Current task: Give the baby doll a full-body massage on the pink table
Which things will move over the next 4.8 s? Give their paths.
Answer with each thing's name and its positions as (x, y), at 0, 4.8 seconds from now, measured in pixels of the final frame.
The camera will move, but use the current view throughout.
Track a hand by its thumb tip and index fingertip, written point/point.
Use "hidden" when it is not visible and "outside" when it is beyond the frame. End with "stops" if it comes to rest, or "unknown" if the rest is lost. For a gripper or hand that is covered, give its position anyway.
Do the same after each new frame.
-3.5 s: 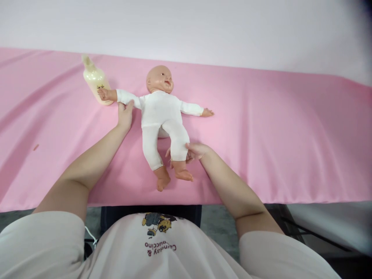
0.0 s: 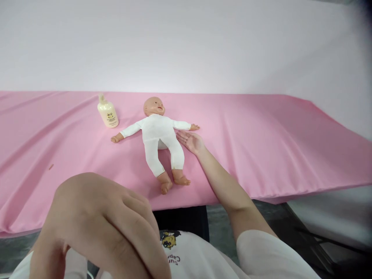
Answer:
right hand: (187, 133)/(182, 131) (167, 133)/(167, 128)

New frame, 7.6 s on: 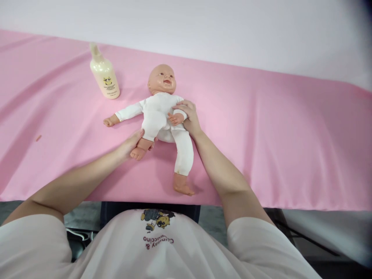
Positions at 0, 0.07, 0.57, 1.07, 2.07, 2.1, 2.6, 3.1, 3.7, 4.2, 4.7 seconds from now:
left hand: (144, 128)/(153, 141) (144, 128)/(153, 141) (153, 155)/(160, 161) (151, 143)/(155, 157) (155, 146)/(156, 152) (155, 147)/(156, 152) (155, 168)/(157, 157) (147, 137)/(150, 148) unknown
right hand: (175, 112)/(172, 109) (175, 112)/(172, 109) (187, 106)/(189, 95) (182, 107)/(181, 102) (176, 112)/(178, 100) (176, 111)/(179, 100) (186, 105)/(187, 101) (174, 113)/(175, 108) (180, 109)/(181, 103) (193, 103)/(194, 94) (179, 111)/(180, 106)

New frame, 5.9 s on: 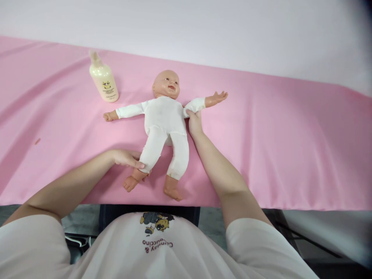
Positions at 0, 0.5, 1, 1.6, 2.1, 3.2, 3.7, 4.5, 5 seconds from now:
left hand: (144, 168)/(149, 174) (142, 161)/(150, 164) (143, 154)/(152, 156) (143, 171)/(153, 170) (145, 151)/(153, 156) (149, 162)/(151, 165) (152, 163)/(154, 164) (141, 134)/(150, 149) (145, 162)/(155, 170)
right hand: (186, 109)/(186, 104) (184, 111)/(187, 100) (179, 113)/(183, 99) unknown

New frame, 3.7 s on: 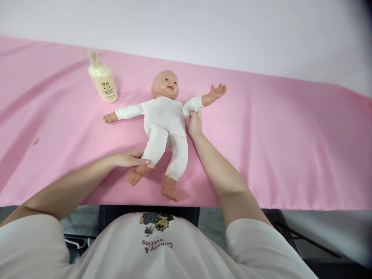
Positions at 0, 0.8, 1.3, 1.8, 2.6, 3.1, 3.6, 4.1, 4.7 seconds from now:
left hand: (151, 163)/(153, 164) (140, 135)/(149, 150) (144, 163)/(154, 170) (143, 160)/(154, 170) (138, 141)/(148, 156) (140, 168)/(157, 172) (138, 142)/(152, 150) (138, 128)/(147, 142) (136, 160)/(156, 162)
right hand: (191, 108)/(187, 104) (177, 123)/(168, 115) (186, 109)/(182, 101) (191, 107)/(187, 102) (175, 119)/(170, 112) (191, 107)/(188, 99) (185, 109)/(183, 102) (178, 114)/(170, 109) (186, 108)/(185, 101)

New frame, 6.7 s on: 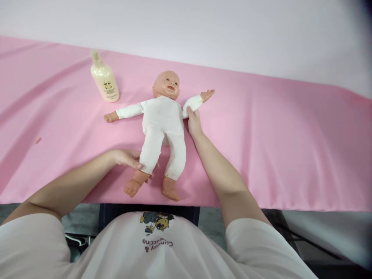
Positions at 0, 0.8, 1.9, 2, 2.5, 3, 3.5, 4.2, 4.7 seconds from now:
left hand: (139, 168)/(157, 168) (139, 135)/(151, 143) (135, 170)/(155, 176) (137, 164)/(155, 170) (138, 139)/(152, 150) (138, 165)/(157, 165) (142, 163)/(157, 166) (139, 138)/(151, 146) (141, 175)/(157, 174)
right hand: (187, 107)/(184, 100) (175, 118)/(170, 112) unknown

